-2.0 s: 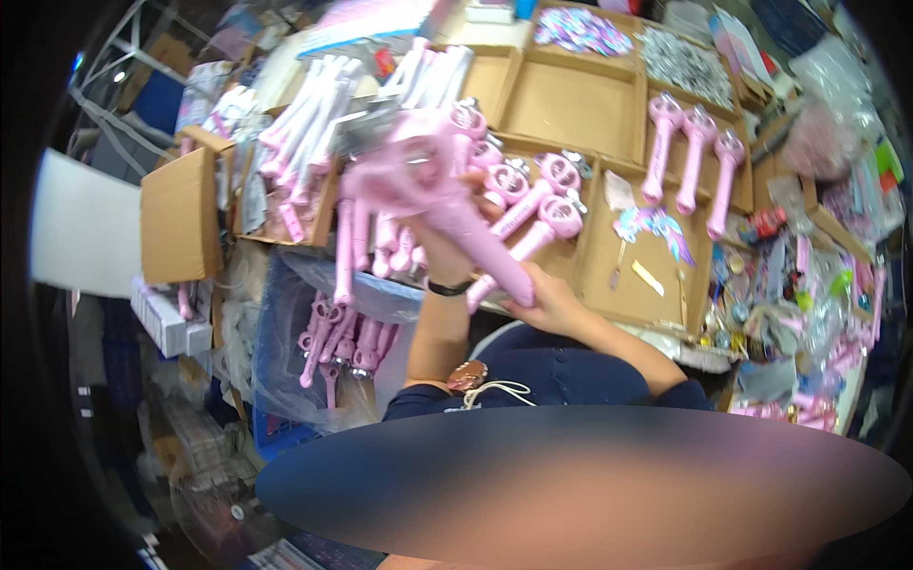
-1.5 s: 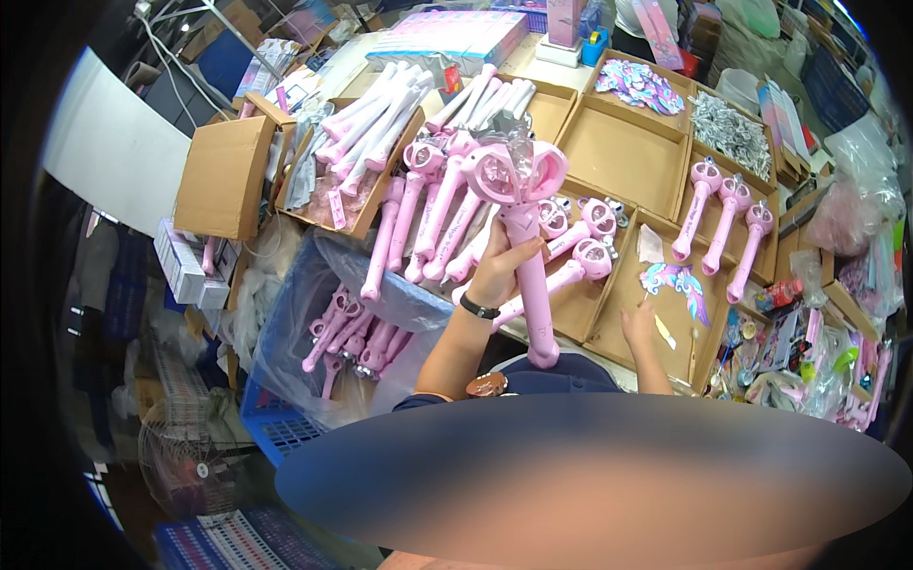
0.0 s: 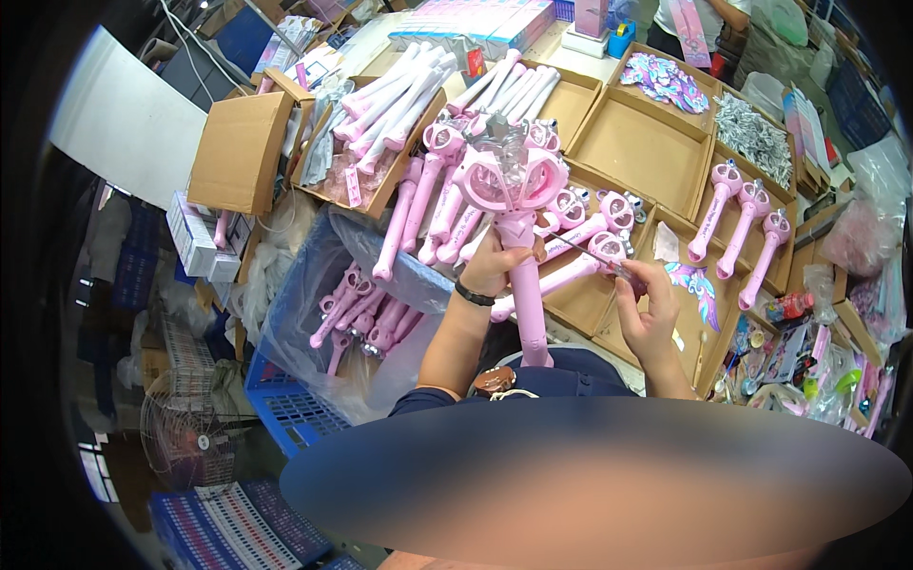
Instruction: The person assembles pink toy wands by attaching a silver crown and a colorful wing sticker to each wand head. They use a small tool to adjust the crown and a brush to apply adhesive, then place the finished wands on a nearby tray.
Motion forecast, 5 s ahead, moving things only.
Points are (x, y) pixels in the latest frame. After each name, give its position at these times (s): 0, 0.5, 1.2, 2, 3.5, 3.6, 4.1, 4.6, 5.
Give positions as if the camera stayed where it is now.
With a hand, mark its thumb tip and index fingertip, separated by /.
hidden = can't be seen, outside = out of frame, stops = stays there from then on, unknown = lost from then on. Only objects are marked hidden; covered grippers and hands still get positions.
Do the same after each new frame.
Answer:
large pink wand with silver crown: (516, 235) (534, 233) (537, 235) (519, 210) (544, 214) (543, 215) (542, 213) (532, 222) (506, 232)
small thin screwdriver: (592, 254) (595, 239) (606, 238) hidden hidden hidden hidden hidden (600, 258)
left hand: (528, 252)/(535, 215) (547, 247)/(516, 184) (555, 255)/(510, 185) (471, 194)/(528, 183) (560, 230)/(561, 212) (560, 230)/(564, 213) (537, 216)/(565, 203) (475, 207)/(532, 174) (467, 170)/(547, 188)
right hand: (619, 281)/(626, 264) (608, 266)/(617, 247) (634, 236)/(620, 262) (591, 295)/(593, 258) (567, 324)/(583, 298) (567, 324)/(583, 298) (567, 326)/(581, 295) (563, 333)/(574, 300) (593, 275)/(602, 243)

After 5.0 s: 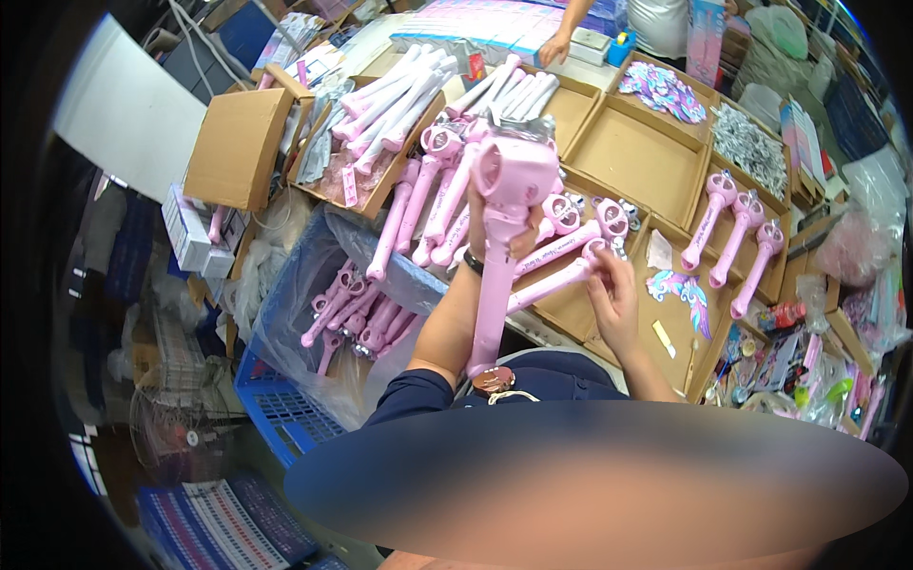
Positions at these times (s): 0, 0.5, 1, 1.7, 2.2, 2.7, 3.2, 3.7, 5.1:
large pink wand with silver crown: (502, 235) (547, 271) (531, 248) (541, 264) (544, 268) (550, 273) (551, 280) (518, 207) (538, 221)
small thin screwdriver: (595, 264) (625, 183) (630, 275) (592, 272) (593, 283) (595, 294) (594, 302) hidden (607, 328)
left hand: (465, 173)/(544, 193) (536, 214)/(600, 240) (519, 202)/(552, 207) (562, 268)/(534, 200) (561, 272)/(526, 206) (563, 285)/(529, 216) (563, 294)/(532, 224) (506, 196)/(530, 175) (509, 190)/(532, 172)
right hand: (587, 280)/(596, 249) (584, 245)/(613, 210) (622, 286)/(622, 265) (617, 290)/(613, 277) (609, 291)/(602, 298) (606, 300)/(609, 312) (601, 308)/(608, 316) (555, 327)/(582, 310) (567, 347)/(594, 331)

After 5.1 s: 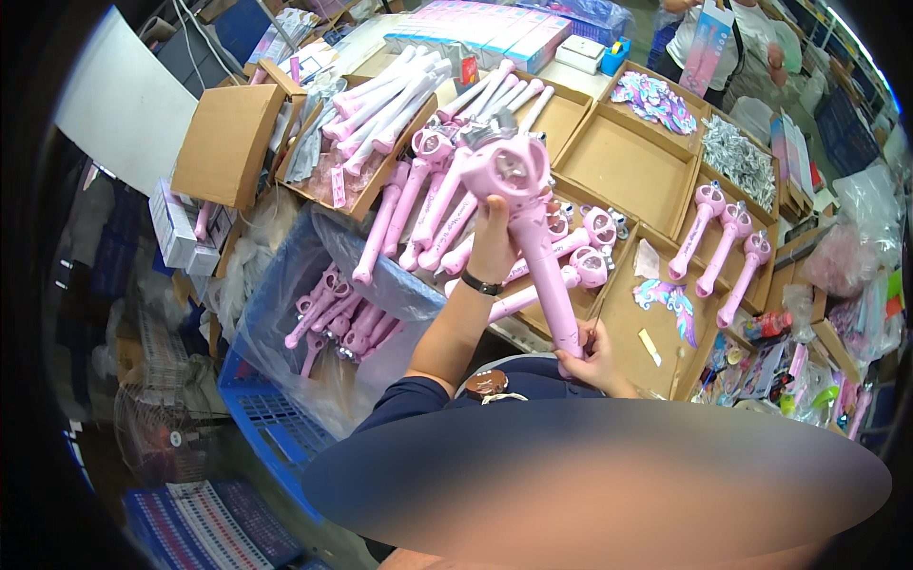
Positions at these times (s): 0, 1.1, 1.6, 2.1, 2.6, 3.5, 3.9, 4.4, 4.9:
large pink wand with silver crown: (529, 228) (541, 233) (529, 238) (524, 244) (526, 252) (506, 228) (539, 227) stops
small thin screwdriver: (595, 336) (590, 337) (571, 247) (578, 248) (585, 256) (586, 301) (586, 318) (581, 322) (582, 325)
left hand: (501, 197)/(525, 179) (497, 195)/(519, 168) (510, 196)/(532, 183) (537, 216)/(520, 180) (551, 242)/(512, 178) (478, 199)/(516, 186) (556, 246)/(542, 194) (513, 220)/(541, 191) (556, 244)/(555, 208)
right hand: (555, 355)/(582, 339) (554, 353)/(579, 339) (582, 275)/(588, 264) (593, 270)/(602, 258) (600, 272)/(595, 266) (573, 316)/(583, 305) (542, 341)/(570, 324) stops

